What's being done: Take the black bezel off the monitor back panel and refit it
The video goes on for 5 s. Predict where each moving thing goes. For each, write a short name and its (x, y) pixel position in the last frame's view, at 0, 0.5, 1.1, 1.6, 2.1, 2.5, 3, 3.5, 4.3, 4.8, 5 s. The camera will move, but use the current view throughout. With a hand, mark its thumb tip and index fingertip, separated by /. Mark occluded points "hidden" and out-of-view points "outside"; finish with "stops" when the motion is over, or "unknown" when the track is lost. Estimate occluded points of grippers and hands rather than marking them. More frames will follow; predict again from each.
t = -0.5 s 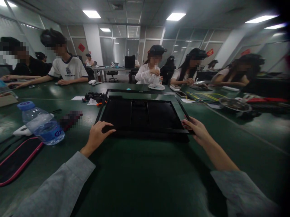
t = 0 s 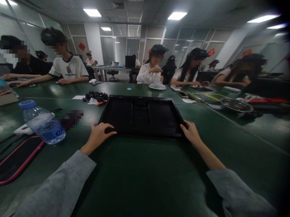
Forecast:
left hand: (115, 132)/(112, 129) (104, 123)/(101, 117) (101, 124)/(100, 120) (102, 123)/(101, 121) stops
right hand: (181, 125)/(181, 121) (178, 125)/(179, 119) (183, 125)/(182, 119) (181, 126)/(181, 121) (181, 125)/(181, 120) (184, 123)/(182, 121) (184, 123)/(182, 121) (184, 123)/(182, 121) (185, 123)/(184, 120) (171, 125)/(173, 113) (168, 126)/(172, 114)

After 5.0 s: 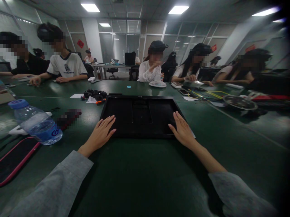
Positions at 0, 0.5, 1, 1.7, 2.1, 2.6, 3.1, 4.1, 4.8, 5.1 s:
left hand: (115, 129)/(116, 118) (115, 130)/(116, 120) (114, 130)/(115, 119) (126, 132)/(126, 123) (130, 129)/(130, 122) stops
right hand: (170, 125)/(173, 112) (168, 126)/(166, 119) (170, 126)/(168, 117) (157, 129)/(154, 120) (156, 129)/(155, 119) (157, 130)/(152, 122) (160, 127)/(165, 112) (158, 129)/(156, 122) stops

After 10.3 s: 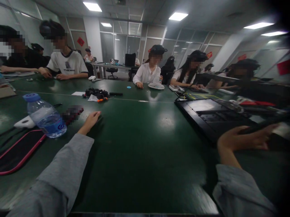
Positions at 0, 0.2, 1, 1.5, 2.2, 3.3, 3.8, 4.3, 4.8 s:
black monitor bezel frame: hidden hidden (150, 102) (143, 115) (142, 118) (143, 115) (147, 98) (148, 101) (146, 109)
black monitor back panel: (217, 119) (217, 119) (217, 119) (217, 119) (217, 119) hidden (183, 114) (147, 113) (149, 112)
left hand: (100, 112)/(102, 113) (100, 112)/(101, 112) (108, 110)/(107, 108) (108, 117)/(107, 116) (108, 118)/(106, 115) (119, 128)/(117, 126) (117, 120)/(114, 118) (115, 119)/(112, 117) (121, 126)/(119, 122)

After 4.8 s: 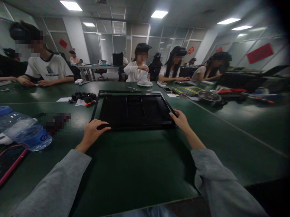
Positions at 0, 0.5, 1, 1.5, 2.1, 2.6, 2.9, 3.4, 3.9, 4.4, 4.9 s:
black monitor back panel: (136, 111) (136, 111) (135, 112) (136, 112) (136, 112) (135, 112) (131, 114) stops
left hand: (110, 128)/(108, 124) (111, 129)/(110, 126) (111, 130)/(109, 126) (100, 122)/(98, 119) (101, 122)/(99, 119) (98, 122)/(96, 118) (94, 121)/(91, 119) (104, 124)/(102, 116) (101, 122)/(99, 115) (96, 122)/(94, 119) (96, 122)/(95, 120)

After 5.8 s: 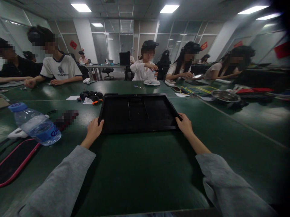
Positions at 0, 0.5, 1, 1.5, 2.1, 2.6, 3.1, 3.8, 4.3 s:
black monitor bezel frame: (138, 113) (137, 112) (138, 113) (137, 113) (138, 113) (137, 113) (135, 114) (166, 111) (225, 114)
black monitor back panel: (138, 113) (137, 113) (138, 114) (137, 113) (138, 114) (137, 113) (135, 115) (166, 111) (224, 115)
left hand: (102, 120)/(100, 118) (102, 121)/(100, 118) (102, 121)/(100, 118) (105, 121)/(100, 118) (107, 121)/(100, 118) (104, 120)/(100, 118) (98, 118)/(94, 116) (98, 118)/(96, 116) (99, 119)/(97, 116)
right hand: (177, 118)/(177, 113) (177, 118)/(177, 113) (177, 118)/(177, 114) (176, 118)/(177, 113) (176, 118)/(177, 114) (176, 118)/(177, 114) (168, 117)/(171, 110) (196, 119)/(201, 113) (232, 132)/(261, 130)

